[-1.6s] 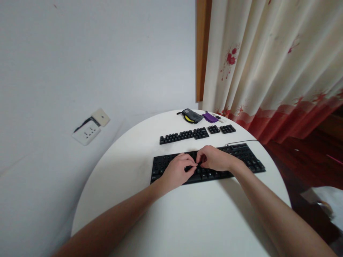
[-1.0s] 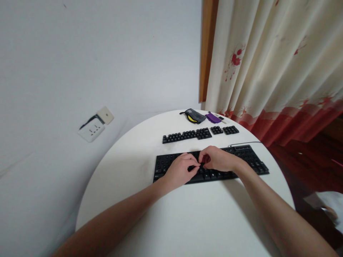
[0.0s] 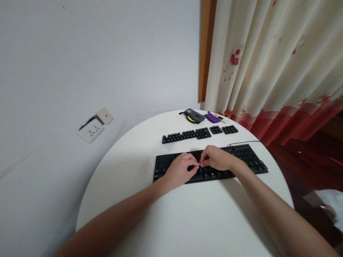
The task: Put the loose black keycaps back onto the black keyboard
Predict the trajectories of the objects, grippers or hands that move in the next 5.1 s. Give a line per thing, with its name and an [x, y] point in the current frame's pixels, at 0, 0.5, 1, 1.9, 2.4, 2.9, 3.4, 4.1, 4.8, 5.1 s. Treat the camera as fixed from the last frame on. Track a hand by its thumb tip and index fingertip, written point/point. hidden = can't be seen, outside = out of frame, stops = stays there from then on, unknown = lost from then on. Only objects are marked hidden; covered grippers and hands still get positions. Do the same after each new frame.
right hand: [202, 165]/[201, 166] [202, 163]/[199, 165] [201, 162]/[201, 164] [202, 162]/[202, 165] [203, 164]/[202, 167] [203, 164]/[202, 165] [203, 165]/[201, 167] [202, 164]/[203, 164] [205, 145]/[208, 150] [211, 138]/[211, 144]

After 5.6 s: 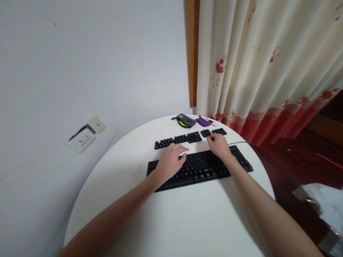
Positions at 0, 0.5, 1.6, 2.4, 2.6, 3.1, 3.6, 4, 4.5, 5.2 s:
black keycap: hidden hidden [190, 147] [197, 165] [198, 166] [198, 167] [197, 167] [197, 166] [198, 166] hidden
black keycap: hidden hidden [195, 143] [198, 144] [198, 145] [199, 155] [200, 165] [201, 164] [201, 164] [202, 167]
left hand: [185, 153]/[190, 151] [193, 141]/[193, 141] [190, 149]/[192, 147] [197, 168]/[199, 164] [198, 168]/[200, 166] [198, 167]/[200, 169] [198, 167]/[200, 169] [198, 166]/[200, 169] [198, 166]/[198, 168] [198, 169]/[198, 174]
right hand: [208, 138]/[208, 142] [207, 139]/[206, 143] [198, 145]/[194, 144] [197, 145]/[196, 146] [197, 145]/[195, 146] [200, 157]/[198, 158] [202, 166]/[200, 167] [202, 165]/[202, 165] [202, 165]/[203, 162] [203, 167]/[204, 162]

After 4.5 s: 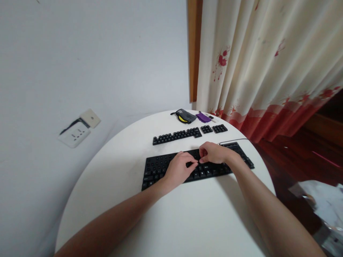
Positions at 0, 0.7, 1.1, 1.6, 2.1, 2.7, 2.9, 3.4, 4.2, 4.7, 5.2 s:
black keycap: hidden hidden [199, 136] [196, 137] [198, 142] [207, 158] [207, 160] [207, 161] [210, 158] [208, 161] hidden
left hand: [197, 163]/[198, 165] [198, 166]/[197, 171] [196, 166]/[200, 164] [197, 167]/[200, 165] [197, 167]/[199, 164] [200, 170]/[204, 165] [200, 170]/[203, 165] [202, 174]/[207, 163] [203, 174]/[206, 159] [203, 173]/[206, 160] [201, 170]/[204, 162]
right hand: [202, 162]/[202, 159] [203, 164]/[203, 159] [200, 145]/[201, 147] [199, 139]/[197, 135] [201, 143]/[200, 141] [211, 160]/[207, 159] [211, 162]/[206, 160] [211, 162]/[207, 162] [211, 157]/[213, 155] [210, 160]/[211, 158] [225, 132]/[221, 127]

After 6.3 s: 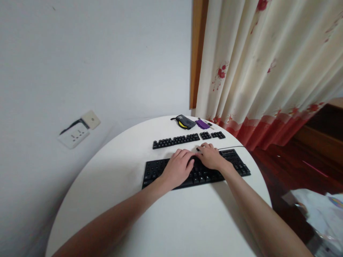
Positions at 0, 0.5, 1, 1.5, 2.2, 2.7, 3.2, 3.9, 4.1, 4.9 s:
black keycap: [198, 149] [192, 151] [188, 152] [184, 153] [189, 159] [230, 160] [230, 161] [231, 163] hidden hidden
black keycap: hidden [197, 149] [195, 152] [192, 150] [203, 141] [237, 158] [234, 159] stops
left hand: [193, 160]/[197, 156] [189, 154]/[193, 152] [187, 153]/[190, 156] [186, 155]/[187, 151] [189, 159]/[191, 159] [229, 161]/[232, 160] [231, 162]/[233, 162] [231, 165]/[233, 166] stops
right hand: [196, 153]/[196, 150] [199, 149]/[193, 149] [195, 151]/[193, 154] [194, 153]/[190, 150] [204, 142]/[202, 139] [239, 160]/[238, 159] [235, 160]/[234, 162] stops

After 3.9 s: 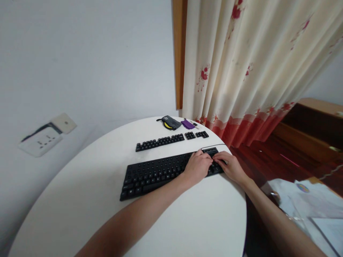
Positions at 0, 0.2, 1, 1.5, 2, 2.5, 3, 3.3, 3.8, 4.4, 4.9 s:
left hand: [212, 164]/[214, 164] [212, 163]/[214, 164] [212, 162]/[214, 164] [211, 162]/[214, 163] [212, 162]/[214, 163] [212, 162]/[214, 164] [212, 163]/[213, 164] [212, 163]/[212, 164] [211, 163]/[213, 163] [207, 152]/[209, 151] [204, 137]/[206, 136]
right hand: [216, 160]/[213, 161] [216, 160]/[214, 161] [217, 160]/[214, 161] [219, 162]/[216, 164] [218, 162]/[214, 161] [216, 160]/[213, 158] [216, 161]/[215, 160] [216, 161]/[215, 161] [217, 160]/[215, 165] [229, 146]/[224, 144] [210, 136]/[206, 133]

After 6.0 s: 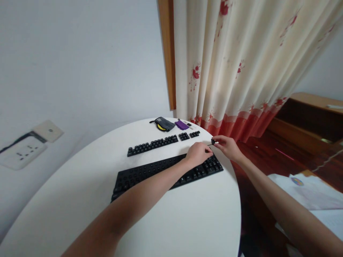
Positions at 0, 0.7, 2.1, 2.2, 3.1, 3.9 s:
black keycap: [213, 141] [216, 157] hidden hidden hidden hidden
black keycap: [211, 152] [213, 161] hidden hidden hidden hidden
left hand: [212, 153]/[213, 154] [214, 159]/[214, 162] [126, 161]/[132, 158] [116, 169]/[121, 165] [123, 157]/[126, 155] [128, 161]/[132, 157]
right hand: [214, 144]/[212, 139] [219, 159]/[215, 156] [223, 156]/[220, 151] [219, 157]/[219, 151] [154, 156]/[150, 154] [135, 158]/[135, 159]

